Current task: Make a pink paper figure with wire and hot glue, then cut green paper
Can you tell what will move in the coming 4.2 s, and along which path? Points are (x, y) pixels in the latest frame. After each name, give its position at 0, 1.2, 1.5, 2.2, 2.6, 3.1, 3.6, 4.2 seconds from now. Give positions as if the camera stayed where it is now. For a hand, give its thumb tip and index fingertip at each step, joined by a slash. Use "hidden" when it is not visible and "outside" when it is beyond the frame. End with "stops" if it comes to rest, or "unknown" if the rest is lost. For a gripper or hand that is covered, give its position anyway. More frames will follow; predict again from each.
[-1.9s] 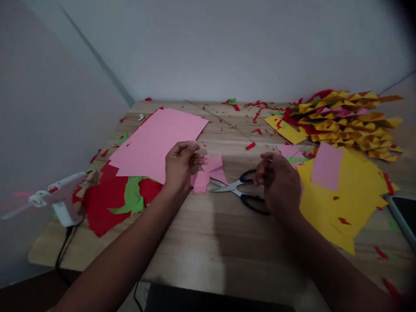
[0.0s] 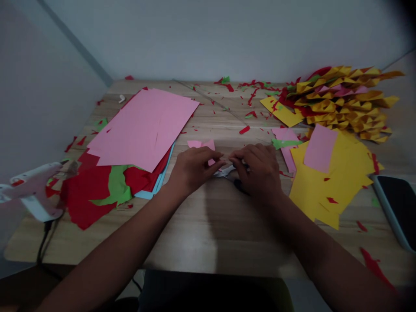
thin coiled metal wire: (224, 159) (228, 163) (224, 160) (224, 162) (226, 155) (229, 161) (234, 155) (226, 159)
left hand: (226, 163)/(223, 159) (228, 161)/(226, 160) (224, 155)/(219, 158) (222, 165)/(221, 168) (227, 154)/(222, 158) (226, 165)/(223, 169) (230, 156)/(230, 153) (227, 154)/(219, 157)
right hand: (231, 157)/(232, 161) (231, 163)/(229, 165) (229, 163)/(227, 161) (229, 161)/(230, 162) (238, 154)/(241, 157) (235, 159)/(238, 160) (240, 154)/(241, 158) (230, 163)/(230, 162)

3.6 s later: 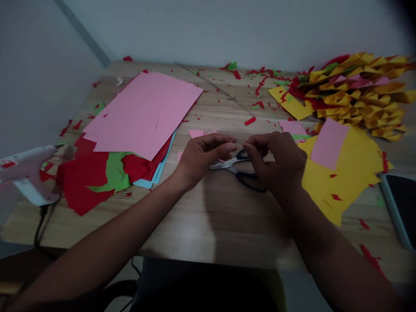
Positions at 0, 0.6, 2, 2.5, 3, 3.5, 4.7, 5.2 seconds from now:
thin coiled metal wire: (239, 145) (229, 148) (230, 151) (232, 157) (238, 148) (234, 156) (230, 147) (230, 149)
left hand: (235, 146)/(234, 142) (232, 143)/(222, 146) (226, 151)/(225, 150) (232, 159)/(227, 162) (240, 152)/(233, 155) (232, 158)/(230, 159) (228, 140)/(222, 149) (227, 136)/(226, 147)
right hand: (245, 144)/(246, 148) (234, 153)/(234, 153) (238, 151)/(237, 156) (236, 157)/(236, 157) (240, 151)/(241, 155) (240, 154)/(238, 156) (233, 155)/(228, 148) (237, 150)/(231, 150)

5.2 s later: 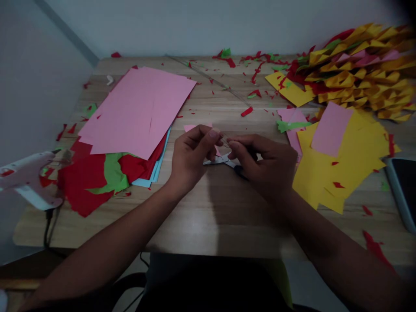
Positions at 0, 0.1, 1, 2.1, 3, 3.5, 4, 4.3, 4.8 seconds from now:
left hand: (220, 130)/(220, 141) (226, 135)/(219, 144) (228, 142)/(224, 144) (230, 148)/(223, 153) (220, 134)/(218, 137) (228, 141)/(222, 148) (228, 135)/(226, 141) (228, 140)/(223, 148) (225, 140)/(218, 148)
right hand: (231, 144)/(225, 144) (231, 145)/(224, 144) (232, 148)/(227, 151) (231, 146)/(231, 148) (227, 152)/(222, 146) (232, 151)/(224, 154) (231, 145)/(229, 146) (229, 150)/(224, 152) (232, 151)/(231, 150)

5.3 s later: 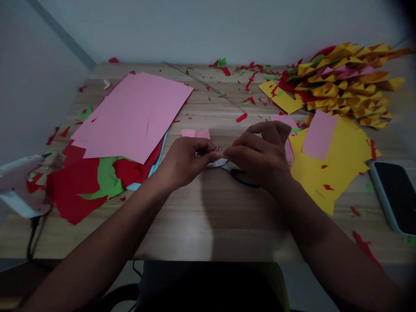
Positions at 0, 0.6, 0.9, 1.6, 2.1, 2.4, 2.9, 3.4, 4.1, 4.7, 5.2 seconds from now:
thin coiled metal wire: (220, 152) (222, 160) (225, 154) (215, 169) (232, 308) hidden hidden hidden hidden hidden hidden
left hand: (223, 156)/(213, 164) (220, 167)/(216, 171) (225, 158)/(222, 161) (215, 175)/(215, 179) outside unknown
right hand: (226, 154)/(229, 155) (230, 151)/(230, 155) (233, 148)/(234, 151) (225, 170)/(217, 170) outside unknown

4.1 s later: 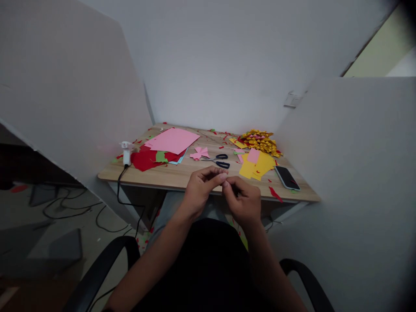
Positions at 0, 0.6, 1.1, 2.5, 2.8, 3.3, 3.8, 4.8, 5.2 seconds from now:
thin coiled metal wire: (225, 176) (223, 174) (224, 176) (214, 176) (212, 177) (214, 182) (216, 179) (217, 185) (219, 180)
left hand: (228, 176)/(225, 175) (224, 172)/(225, 177) (226, 174)/(224, 179) (219, 180)/(215, 188) (215, 179)/(209, 189) (218, 188)/(214, 196) (222, 186)/(220, 188) (217, 193)/(218, 197) (219, 186)/(219, 192)
right hand: (223, 183)/(221, 191) (223, 180)/(221, 182) (227, 182)/(224, 182) (221, 186)/(217, 185) (223, 183)/(220, 185) (228, 180)/(226, 183) (228, 180)/(223, 183) (229, 187)/(223, 187) (232, 183)/(227, 184)

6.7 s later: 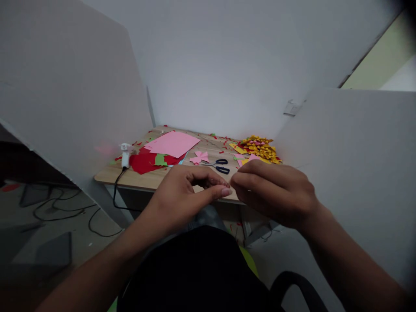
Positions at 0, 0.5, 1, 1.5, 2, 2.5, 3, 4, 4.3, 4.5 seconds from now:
thin coiled metal wire: (229, 184) (225, 173) (223, 174) (217, 177) (219, 175) (218, 179) (219, 179) (217, 180) (213, 178) (211, 175)
left hand: (230, 190)/(228, 197) (228, 177)/(222, 177) (226, 180)/(224, 179) (218, 175)/(215, 175) (220, 175)/(221, 174) (227, 183)/(223, 187) (222, 179)/(220, 179) (229, 183)/(220, 194) (223, 181)/(214, 191) (222, 180)/(212, 189)
right hand: (238, 186)/(234, 188) (238, 177)/(229, 181) (229, 183)/(222, 180) (221, 188)/(215, 184) (222, 187)/(217, 183) (222, 193)/(218, 194) (224, 190)/(222, 190) (224, 193)/(215, 191) (224, 191)/(216, 188) (228, 185)/(222, 186)

